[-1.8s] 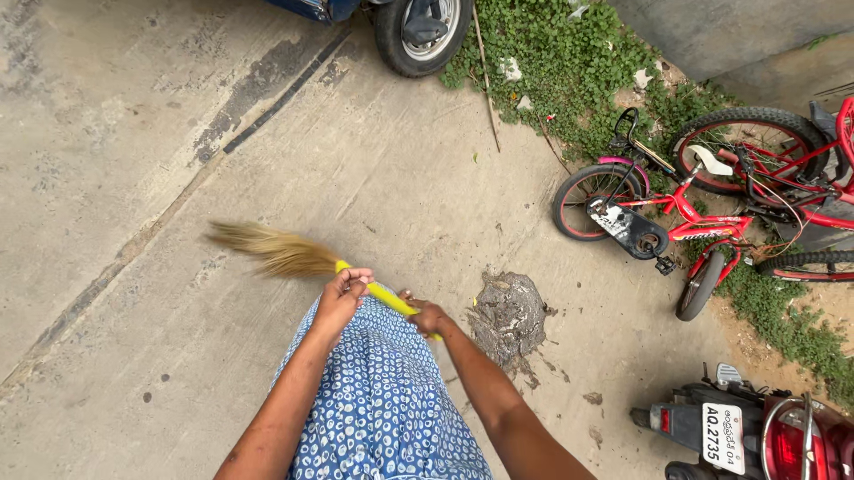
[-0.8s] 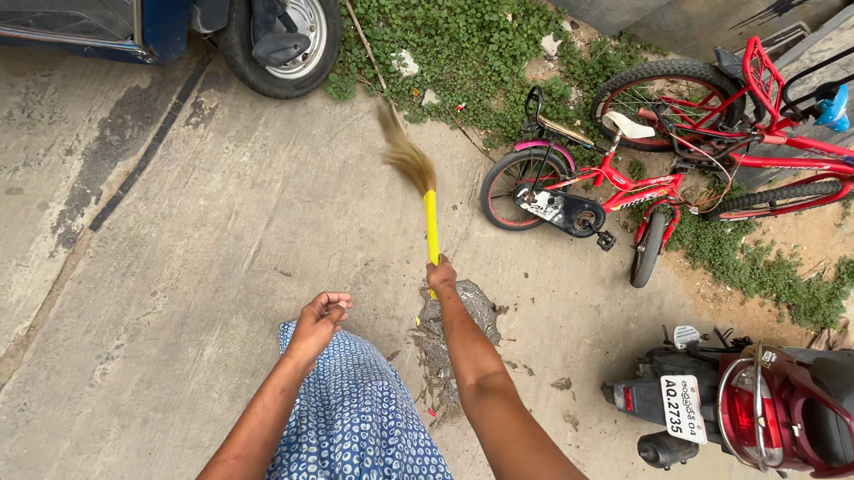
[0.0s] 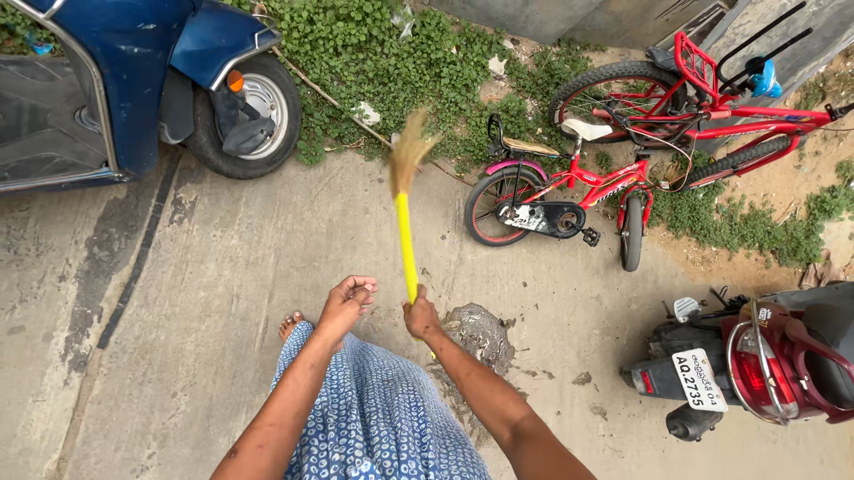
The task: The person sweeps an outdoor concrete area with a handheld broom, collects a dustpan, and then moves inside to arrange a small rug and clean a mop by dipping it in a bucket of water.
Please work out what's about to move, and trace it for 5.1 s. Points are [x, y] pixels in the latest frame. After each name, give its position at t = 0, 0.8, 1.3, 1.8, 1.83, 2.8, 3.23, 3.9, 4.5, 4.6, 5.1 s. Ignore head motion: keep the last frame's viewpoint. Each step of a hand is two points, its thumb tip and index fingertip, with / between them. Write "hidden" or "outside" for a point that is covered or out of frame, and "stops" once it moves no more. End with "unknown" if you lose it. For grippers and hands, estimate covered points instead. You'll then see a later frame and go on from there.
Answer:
grass broom with yellow handle: [402, 207] [446, 206] [462, 148] [454, 197] [456, 211] [372, 203] [411, 210] outside outside outside outside
left hand: [368, 287]/[374, 280] [373, 197]/[381, 195] [406, 146]/[413, 145] [402, 157]/[407, 164] [397, 155]/[402, 162] [362, 173]/[364, 184] [377, 259]/[381, 267] outside outside outside outside
right hand: [407, 301]/[421, 285] [427, 259]/[441, 255] [441, 232]/[453, 227] [422, 271]/[446, 263] [416, 288]/[441, 283] [313, 242]/[332, 251] [329, 304]/[355, 308] outside outside outside outside

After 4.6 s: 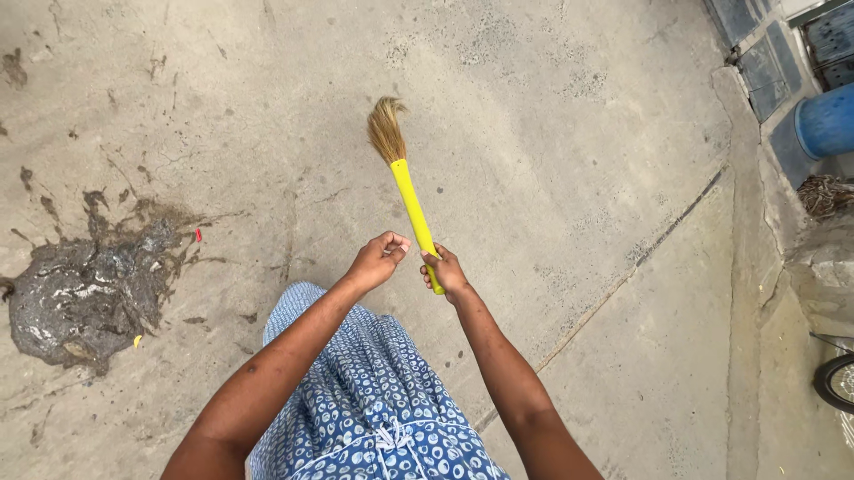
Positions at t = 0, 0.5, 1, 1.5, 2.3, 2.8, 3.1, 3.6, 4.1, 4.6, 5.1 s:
grass broom with yellow handle: [402, 173] [436, 109] [436, 47] [350, 24] outside outside outside outside outside outside outside
left hand: [404, 248]/[405, 246] [400, 144]/[398, 144] [427, 70]/[426, 71] [407, 23]/[408, 27] outside outside outside outside outside outside outside
right hand: [423, 256]/[424, 248] [432, 152]/[438, 157] [466, 128]/[471, 119] [383, 79]/[384, 84] [380, 20]/[374, 20] outside outside outside outside outside outside

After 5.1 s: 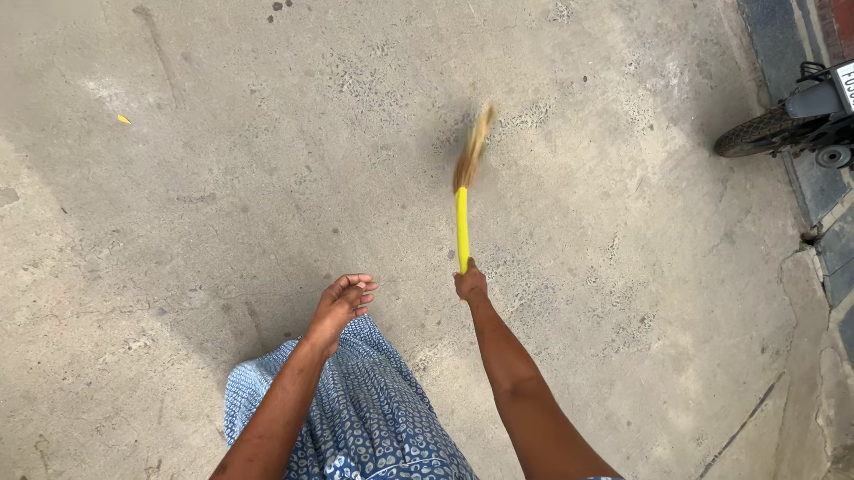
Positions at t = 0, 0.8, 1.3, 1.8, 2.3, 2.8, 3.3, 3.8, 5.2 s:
grass broom with yellow handle: [462, 195] [426, 115] [133, 153] [279, 10] outside outside outside outside outside
left hand: [360, 285]/[369, 282] [301, 164]/[310, 166] [240, 120]/[250, 120] [169, 33]/[180, 35] outside outside outside outside outside
right hand: [447, 273]/[463, 256] [428, 203]/[443, 186] [269, 180]/[275, 178] [304, 82]/[315, 68] outside [191, 18]/[193, 9] outside outside outside

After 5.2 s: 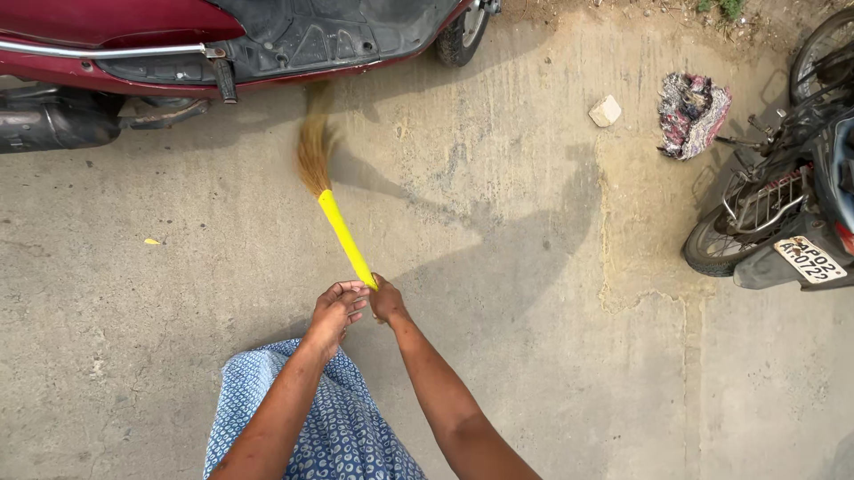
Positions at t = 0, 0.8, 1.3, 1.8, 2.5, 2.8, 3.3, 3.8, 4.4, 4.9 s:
grass broom with yellow handle: [327, 200] [244, 136] [344, 224] [62, 260] outside outside outside outside outside outside
left hand: [355, 288]/[362, 283] [278, 272]/[290, 266] [154, 283]/[173, 277] [40, 369]/[64, 357] outside outside outside outside outside outside
right hand: [376, 287]/[380, 273] [311, 220]/[315, 198] [335, 310]/[357, 293] [154, 360]/[171, 331] outside outside outside outside outside outside

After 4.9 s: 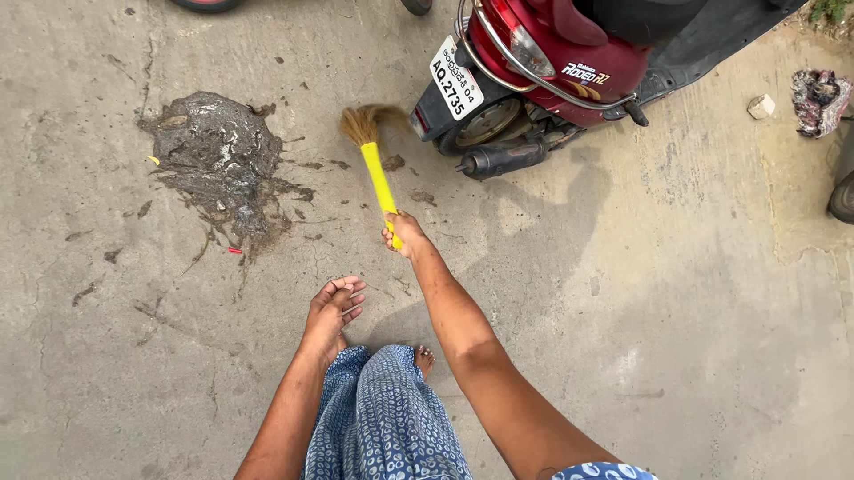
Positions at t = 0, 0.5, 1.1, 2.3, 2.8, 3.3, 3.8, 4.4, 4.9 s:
grass broom with yellow handle: [371, 156] [368, 151] [390, 31] outside outside outside outside outside [310, 374]
left hand: [349, 285]/[357, 279] [336, 238]/[342, 232] [390, 138]/[394, 136] [398, 77]/[400, 77] [385, 45]/[387, 46] [375, 22]/[377, 23] [379, 20]/[381, 20] [338, 49]/[337, 43] [408, 440]/[390, 432]
right hand: [381, 219]/[382, 222] [365, 170]/[366, 174] [409, 129]/[408, 127] [407, 64]/[407, 66] [384, 16]/[386, 18] [408, 22]/[409, 22] [402, 14]/[404, 20] outside [331, 426]/[347, 427]

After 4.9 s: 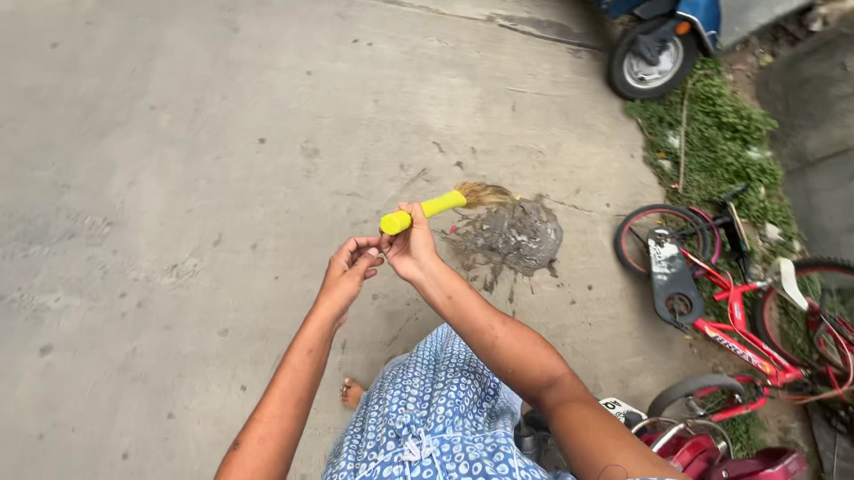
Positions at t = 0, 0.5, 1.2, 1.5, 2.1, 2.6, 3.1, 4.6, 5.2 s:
grass broom with yellow handle: [447, 201] outside outside outside outside outside outside hidden hidden
left hand: [377, 254]/[382, 247] [72, 324]/[71, 312] outside outside outside outside outside unknown
right hand: [407, 208]/[401, 218] [16, 260]/[23, 270] outside outside outside outside outside unknown

